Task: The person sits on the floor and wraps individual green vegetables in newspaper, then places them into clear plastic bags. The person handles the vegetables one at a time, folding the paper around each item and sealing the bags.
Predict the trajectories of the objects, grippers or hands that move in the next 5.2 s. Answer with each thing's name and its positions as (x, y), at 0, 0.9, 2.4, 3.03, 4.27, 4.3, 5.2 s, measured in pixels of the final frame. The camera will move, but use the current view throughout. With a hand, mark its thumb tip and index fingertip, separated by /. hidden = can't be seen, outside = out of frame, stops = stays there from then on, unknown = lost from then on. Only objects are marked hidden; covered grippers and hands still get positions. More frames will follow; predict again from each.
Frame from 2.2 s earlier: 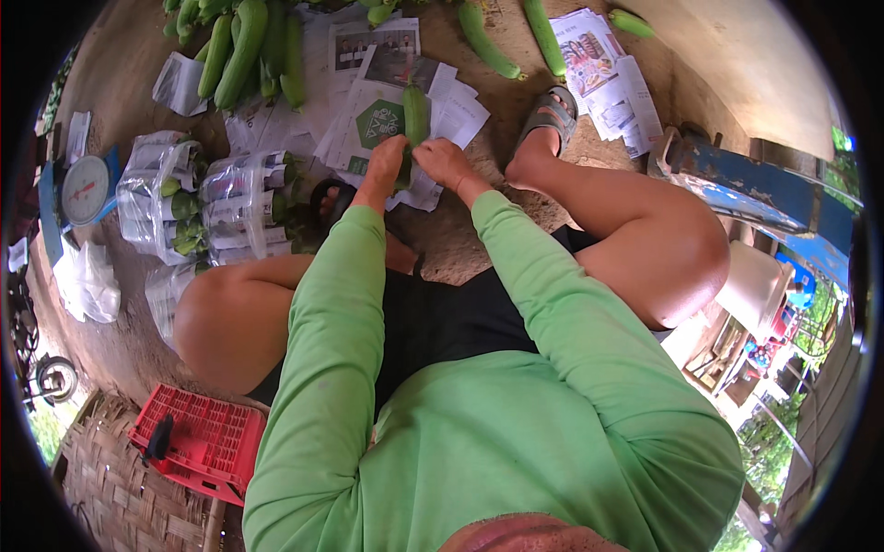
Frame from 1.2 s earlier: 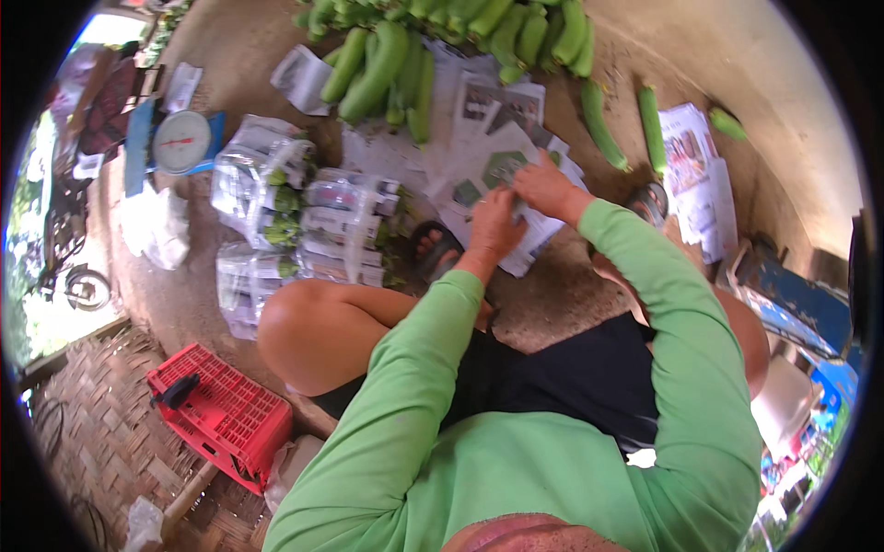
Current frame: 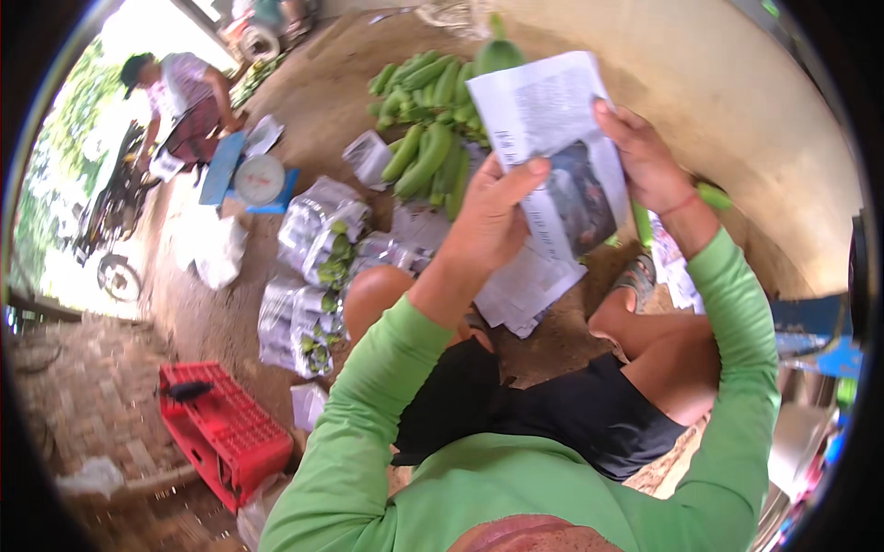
green gourd: (503, 66) (492, 76) (522, 105) hidden hidden hidden hidden
newspaper sheet with green logo: (552, 152) (545, 152) (540, 160) (563, 205) (430, 332) (430, 332) (402, 325)
clear plastic bag of wrapped gourds: (387, 258) (387, 258) (387, 258) hidden (379, 288) stops
left hand: (543, 162)/(548, 137) (523, 123)/(567, 111) (602, 197)/(549, 160) (522, 237)/(535, 203) (381, 332)/(378, 333) (379, 336)/(377, 338) (387, 339)/(376, 346)
right hand: (596, 103)/(576, 112) (582, 105)/(573, 134) (546, 194)/(529, 153) (578, 224)/(555, 181) (459, 324)/(457, 312) (455, 328)/(454, 315) (422, 335)/(424, 330)

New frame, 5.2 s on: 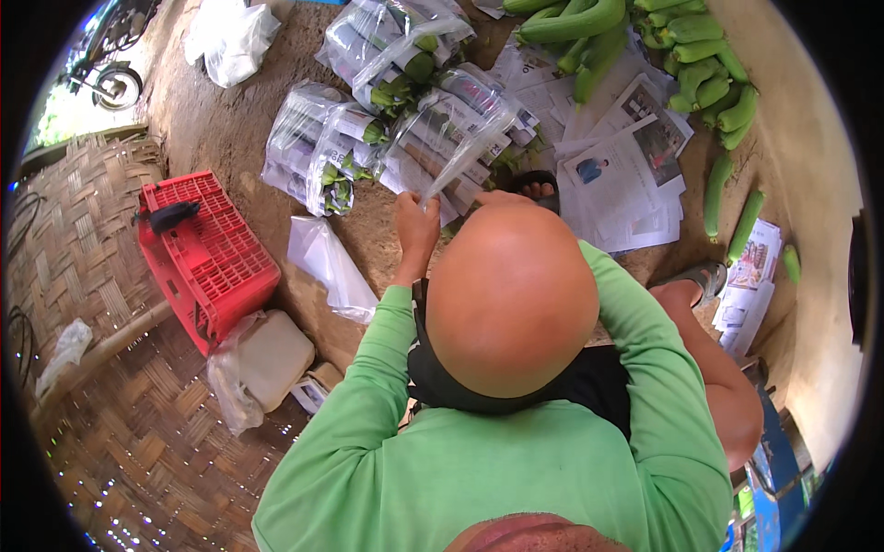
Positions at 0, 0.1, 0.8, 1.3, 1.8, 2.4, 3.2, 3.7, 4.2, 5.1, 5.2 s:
green gourd: (716, 193) (716, 193) (716, 193) (711, 178) (751, 131) (739, 73) (701, 65) (680, 84) (679, 75) (656, 173) (657, 184)
newspaper sheet with portrait photo: (617, 172) (617, 172) (617, 172) (617, 172) (617, 172) (617, 172) (617, 172) (611, 166) (618, 170) (621, 192) (620, 195)
clear plastic bag of wrapped gourds: (456, 138) (451, 142) (494, 126) stops
left hand: (433, 198)/(416, 201) (433, 197)/(415, 201) (457, 234)/(446, 223) (454, 208)/(443, 183) (741, 148)/(707, 82) (731, 51)/(735, 70) (713, 77)/(688, 62) (711, 96)/(684, 67) (698, 102)/(665, 58) (634, 181)/(628, 152) (633, 190)/(627, 165)
right hand: (485, 218)/(486, 210) (522, 218)/(524, 208) (735, 234)/(735, 244) (691, 200)/(697, 200) (712, 151)/(718, 142) (720, 138)/(718, 129) (626, 198)/(646, 187) (571, 208)/(583, 186) (581, 202)/(585, 194) (620, 216)/(617, 218) (623, 220)/(619, 220)

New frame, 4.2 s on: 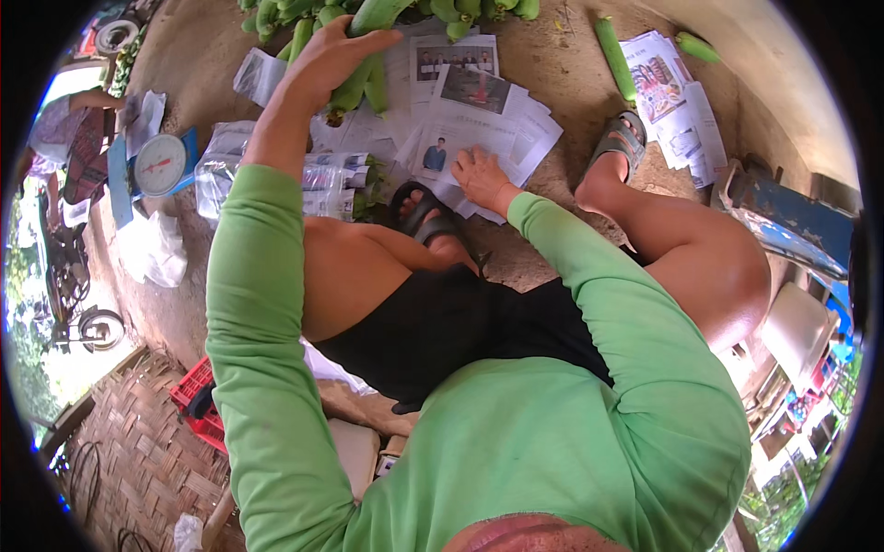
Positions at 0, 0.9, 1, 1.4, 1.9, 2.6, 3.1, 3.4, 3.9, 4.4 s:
green gourd: (362, 41) (483, 101) (496, 108) (492, 137) (497, 127) (544, 109) (544, 100) hidden hidden hidden
newspaper sheet with portrait photo: (463, 127) (474, 144) (476, 146) (482, 110) (479, 108) (512, 88) (517, 99) (480, 176) (419, 172) (363, 194)
left hand: (401, 36)/(371, 29) (481, 123)/(462, 105) (490, 130)/(473, 113) (499, 151)/(493, 143) (477, 141)/(473, 136) (490, 97)/(488, 49) (445, 96)/(471, 35) (437, 189)/(444, 150) (388, 192)/(392, 130) (304, 194)/(282, 184)
right hand: (463, 176)/(461, 167) (497, 160)/(498, 163) (503, 161)/(502, 163) (507, 142)/(506, 144) (487, 143)/(483, 133) (502, 115)/(493, 94) (505, 118)/(497, 95) (475, 121)/(475, 107) (477, 176)/(469, 124) (459, 186)/(443, 165)

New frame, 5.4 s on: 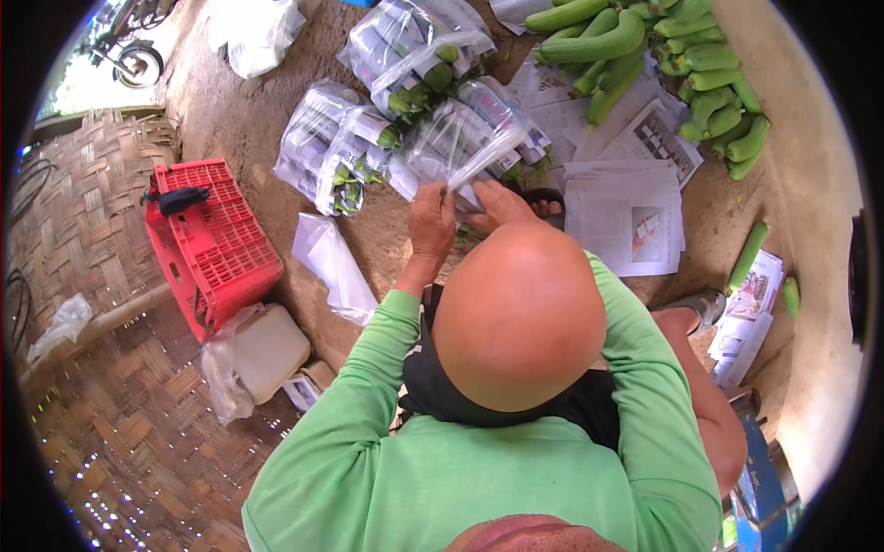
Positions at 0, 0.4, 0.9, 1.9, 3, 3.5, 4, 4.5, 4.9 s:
green gourd: (747, 255) (747, 255) (747, 255) (749, 250) (775, 180) (769, 147) (695, 156) (697, 160) (737, 207)
left hand: (449, 195)/(445, 188) (450, 203)/(442, 193) (454, 83)/(445, 68) (684, 355)/(698, 350) (755, 202)/(739, 149) (764, 178)/(766, 143) (751, 124)/(737, 121) (748, 161)/(716, 99) (700, 209)/(702, 158)
right hand: (471, 219)/(472, 194) (456, 214)/(458, 197) (617, 210)/(623, 202) (733, 254)/(744, 263) (756, 184)/(750, 167) (763, 161)/(755, 135) (633, 237)/(644, 235) (581, 239)/(595, 217) (601, 248)/(601, 255)

